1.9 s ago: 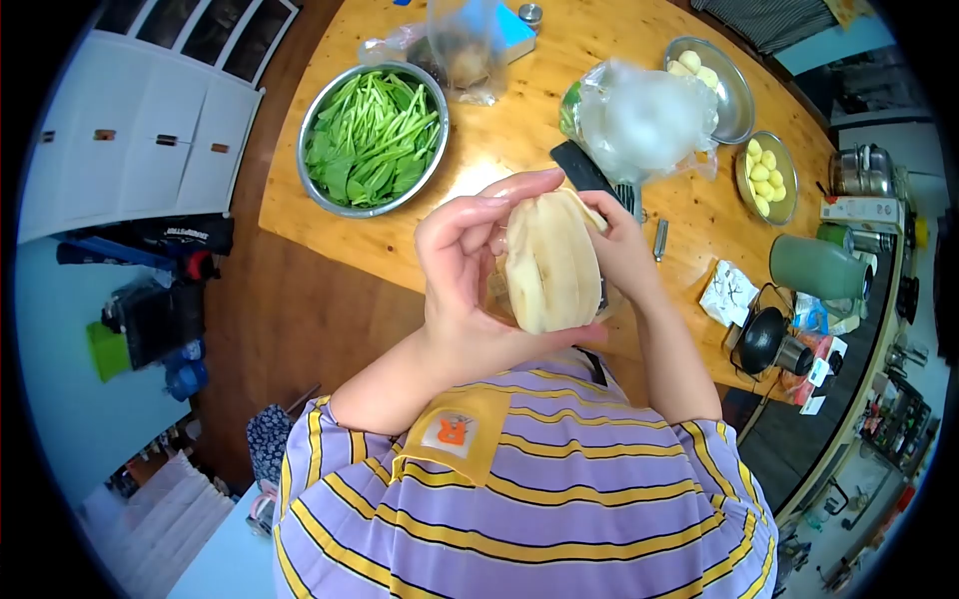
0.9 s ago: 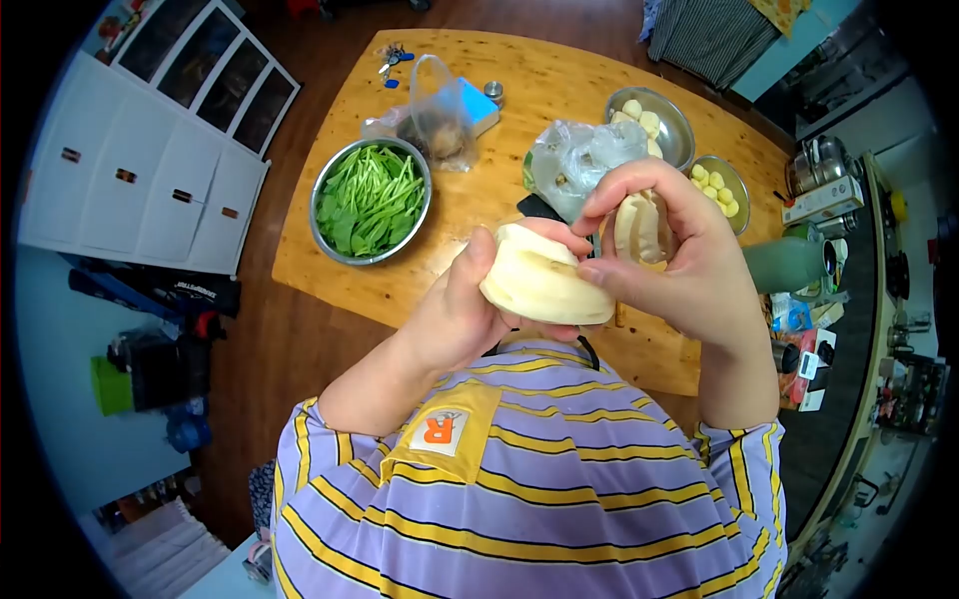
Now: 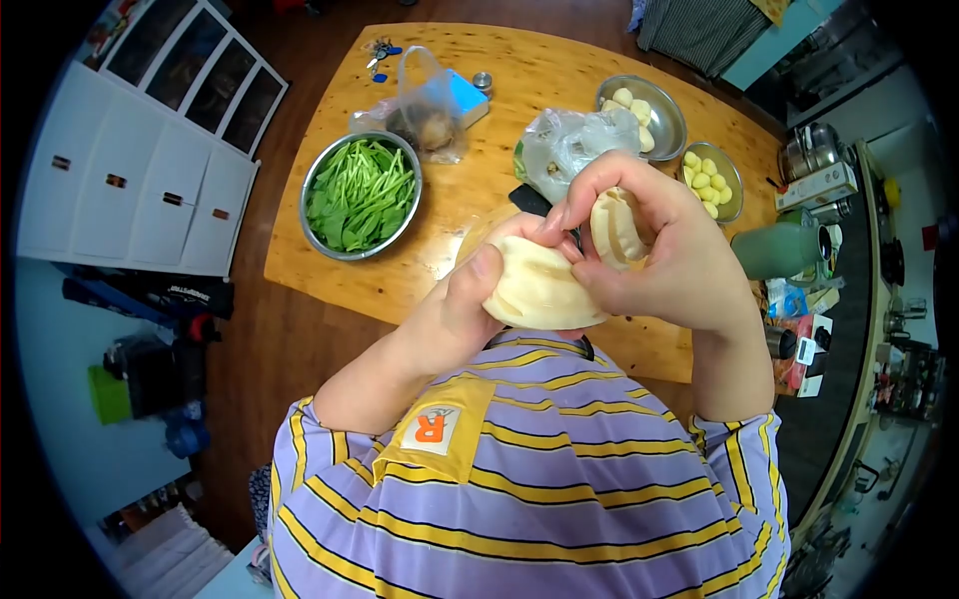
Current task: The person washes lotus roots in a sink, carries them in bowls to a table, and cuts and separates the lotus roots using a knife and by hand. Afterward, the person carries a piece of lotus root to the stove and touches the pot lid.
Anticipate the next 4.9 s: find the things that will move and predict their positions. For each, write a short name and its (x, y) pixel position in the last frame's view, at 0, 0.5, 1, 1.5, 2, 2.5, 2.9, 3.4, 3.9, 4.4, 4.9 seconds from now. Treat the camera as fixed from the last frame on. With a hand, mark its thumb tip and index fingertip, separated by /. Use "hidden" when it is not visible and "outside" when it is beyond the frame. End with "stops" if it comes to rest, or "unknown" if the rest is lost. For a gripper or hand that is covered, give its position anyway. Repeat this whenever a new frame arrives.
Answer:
large peeled lotus root piece: (541, 286) (536, 310) (518, 308) (516, 296) (526, 293) (505, 265) (497, 236) (506, 277) (514, 279) (495, 269) (541, 310)
narrow peeled lotus root piece: (617, 228) (594, 235) (579, 240) (598, 245) (599, 242) (614, 206) (610, 196) (545, 220) (561, 239) (545, 235) (541, 243)
left hand: (480, 228)/(574, 233) (481, 269)/(572, 262) (461, 267)/(555, 246) (458, 262)/(556, 248) (477, 253)/(562, 239) (445, 233)/(524, 231) (532, 269)/(517, 218) (545, 245)/(565, 231) (566, 282)/(553, 234) (541, 262)/(538, 232) (526, 244)/(554, 249)
right hand: (570, 271)/(571, 217) (552, 289)/(553, 235) (537, 285)/(540, 239) (543, 279)/(553, 239) (555, 277)/(564, 239) (598, 241)/(586, 157) (595, 215)/(592, 137) (573, 232)/(559, 138) (570, 239)/(559, 189) (565, 235)/(551, 191) (600, 188)/(573, 155)

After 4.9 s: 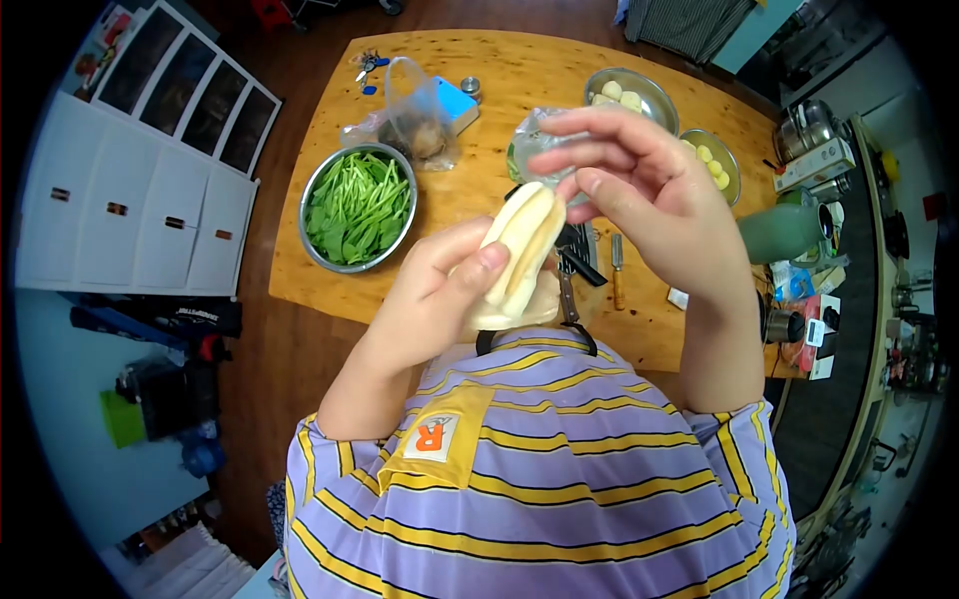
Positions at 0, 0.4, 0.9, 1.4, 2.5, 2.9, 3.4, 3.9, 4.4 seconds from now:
large peeled lotus root piece: (527, 310) (499, 326) (510, 334) (511, 332) (474, 265) (475, 266) (481, 269) (505, 302) (512, 303)
narrow peeled lotus root piece: (523, 244) (529, 268) (540, 281) (542, 278) (512, 247) (513, 242) (523, 248) (518, 249) (531, 268)
left hand: (506, 246)/(538, 248) (508, 245)/(542, 276) (528, 268)/(546, 289) (527, 272)/(536, 291) (503, 254)/(496, 264) (505, 252)/(495, 262) (511, 258)/(500, 270) (505, 238)/(521, 273) (514, 261)/(529, 280)
right hand: (574, 184)/(545, 154) (584, 235)/(541, 208) (556, 279)/(527, 244) (551, 286)/(527, 237) (556, 293)/(526, 278) (569, 271)/(536, 256) (548, 306)/(522, 289) (585, 243)/(571, 223) (541, 272)/(531, 259)

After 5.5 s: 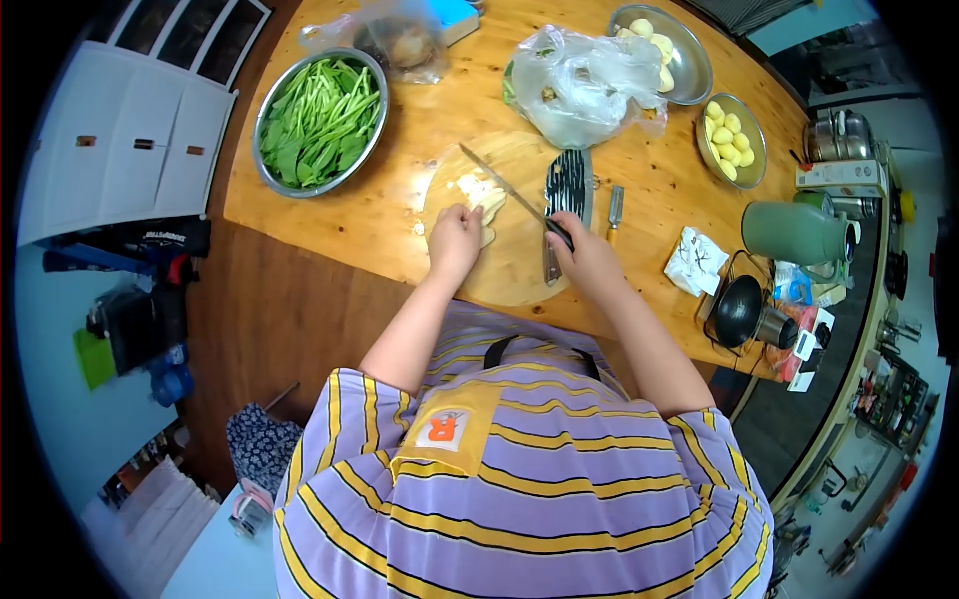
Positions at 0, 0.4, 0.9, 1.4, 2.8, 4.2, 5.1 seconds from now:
large peeled lotus root piece: (484, 235) (484, 235) (484, 235) (437, 237) (478, 221) (465, 218) (465, 221)
black kitchen knife: (517, 196) (459, 227) (452, 208) (449, 225) (425, 208) (386, 202) (407, 187)
left hand: (478, 208)/(467, 222) (473, 211)/(464, 224) (471, 214)/(463, 225) (443, 248)/(426, 226) (475, 240)/(469, 230) (460, 231)/(454, 226) (471, 232)/(454, 219)
right hand: (551, 235)/(558, 220) (535, 252)/(544, 243) (522, 234)/(534, 229) (531, 245)/(537, 244) (520, 238)/(527, 232) (528, 252)/(539, 249) (510, 224)/(519, 219)

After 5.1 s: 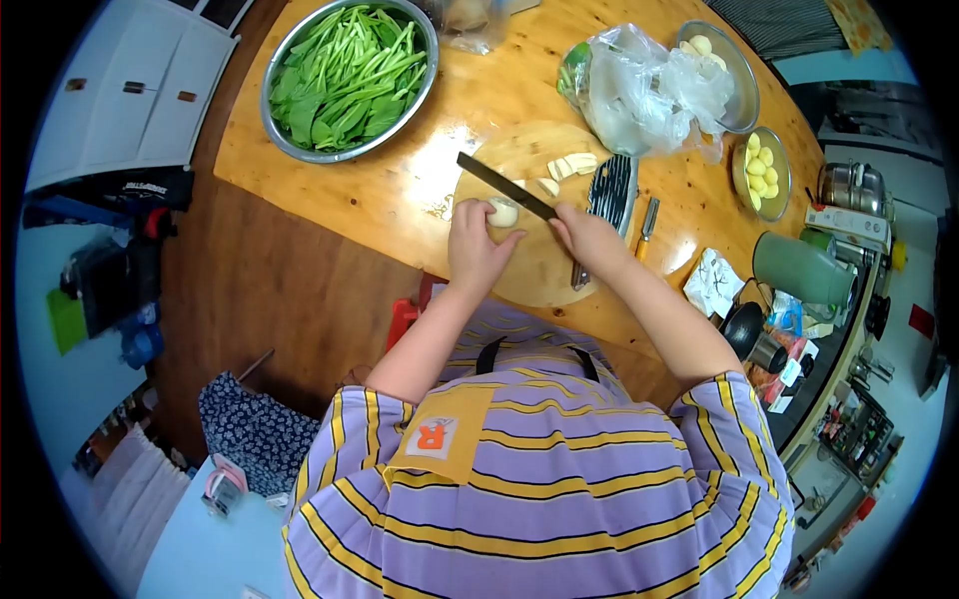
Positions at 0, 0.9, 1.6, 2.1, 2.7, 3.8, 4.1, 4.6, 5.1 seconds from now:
large peeled lotus root piece: (501, 213) (553, 285) (514, 201) (507, 195) (504, 191) (508, 198) (567, 267) (613, 304) (524, 185)
black kitchen knife: (518, 195) (553, 206) (571, 206) (544, 217) (543, 198) (548, 203) (562, 216) (569, 228) (578, 223)
left hand: (513, 228)/(497, 212) (572, 315)/(498, 288) (501, 212)/(518, 187) (508, 216)/(496, 208) (502, 213)/(501, 205) (510, 209)/(495, 189) (568, 298)/(517, 229) (630, 345)/(622, 280) (535, 201)/(518, 176)
right hand: (555, 225)/(563, 221) (586, 247)/(593, 235) (598, 250)/(604, 241) (587, 251)/(594, 243) (603, 217)/(608, 211) (581, 229)/(591, 224) (595, 249)/(603, 243) (602, 263)/(612, 256) (607, 262)/(614, 258)

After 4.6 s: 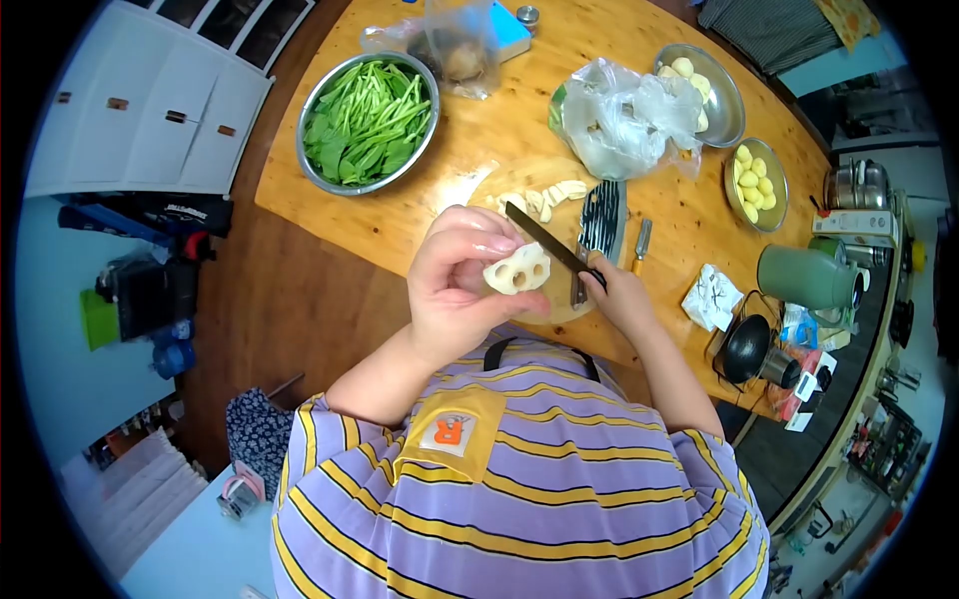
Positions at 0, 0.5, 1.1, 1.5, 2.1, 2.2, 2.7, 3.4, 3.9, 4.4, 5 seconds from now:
large peeled lotus root piece: (517, 270) (508, 209) (506, 223) (504, 224) (510, 229) (513, 232) (540, 260) (649, 268) (570, 191) hidden hidden
black kitchen knife: (553, 246) (561, 241) (541, 244) (534, 239) (526, 223) (532, 226) (539, 238) (567, 219) stops
left hand: (549, 311)/(507, 244) (517, 222)/(503, 202) (511, 230)/(500, 227) (506, 231)/(503, 231) (513, 236)/(506, 228) (515, 239)/(510, 230) (534, 269)/(503, 249) (598, 287)/(610, 297) (538, 226)/(550, 215) (490, 178)/(484, 165) (502, 225)/(509, 184)
right hand: (584, 275)/(594, 270) (588, 274)/(596, 271) (573, 274)/(582, 271) (578, 272)/(583, 270) (554, 253)/(564, 253) (562, 254)/(571, 253) (574, 272)/(571, 257) (645, 292)/(667, 252) (573, 207)/(566, 162) (563, 190)/(558, 187) (531, 214)/(538, 205)

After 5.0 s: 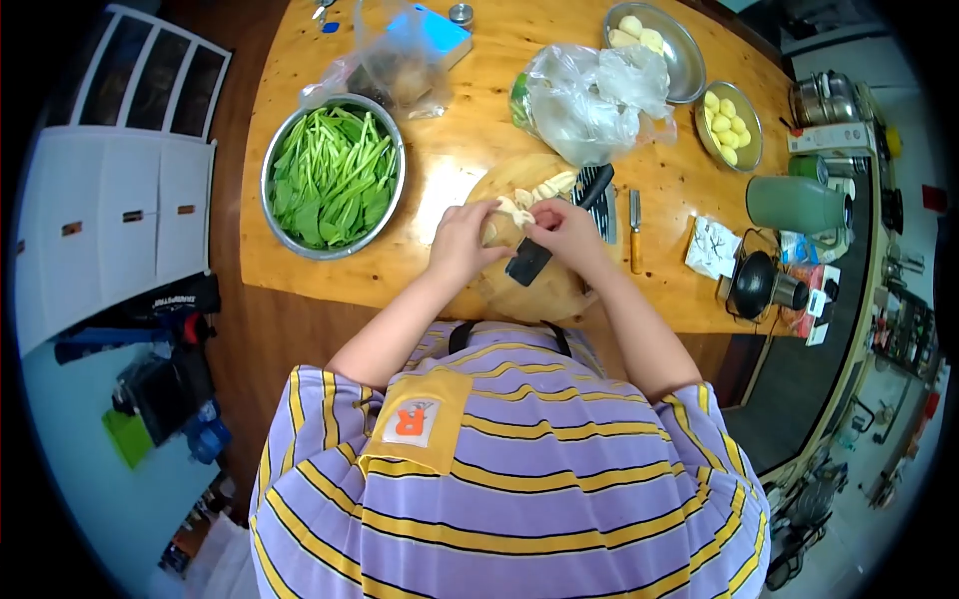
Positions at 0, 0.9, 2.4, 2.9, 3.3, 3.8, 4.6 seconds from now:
black kitchen knife: (551, 232) (551, 232) (551, 232) (551, 232) (551, 232) (553, 228) (577, 256)
small lotus root slice with holes: (512, 213) (707, 376) (542, 314) (531, 317) (521, 223) (483, 228) (493, 237)
left hand: (502, 246)/(498, 205) (684, 362)/(702, 349) (533, 292)/(526, 274) (529, 302)/(473, 262) (519, 247)/(506, 202) (478, 238)/(473, 226) (486, 244)/(486, 238)
right hand: (529, 230)/(533, 220) (712, 357)/(696, 338) (574, 289)/(548, 253) (567, 294)/(551, 264) (567, 239)/(565, 216) (553, 269)/(560, 266) (625, 257)/(619, 244)

